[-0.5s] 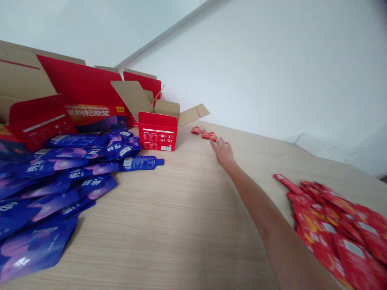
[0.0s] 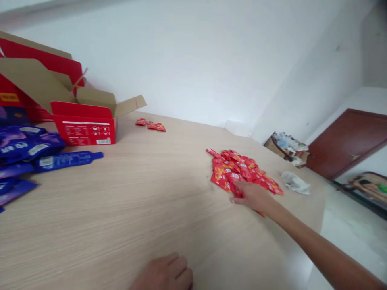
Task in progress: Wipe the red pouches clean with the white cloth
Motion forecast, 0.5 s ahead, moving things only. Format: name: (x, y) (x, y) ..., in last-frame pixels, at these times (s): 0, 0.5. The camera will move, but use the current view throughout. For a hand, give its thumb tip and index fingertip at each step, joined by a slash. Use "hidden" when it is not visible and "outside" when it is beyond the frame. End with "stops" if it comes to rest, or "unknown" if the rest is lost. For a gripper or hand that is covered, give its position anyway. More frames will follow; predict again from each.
right hand: (233, 200)/(232, 187) (253, 211)/(252, 201)

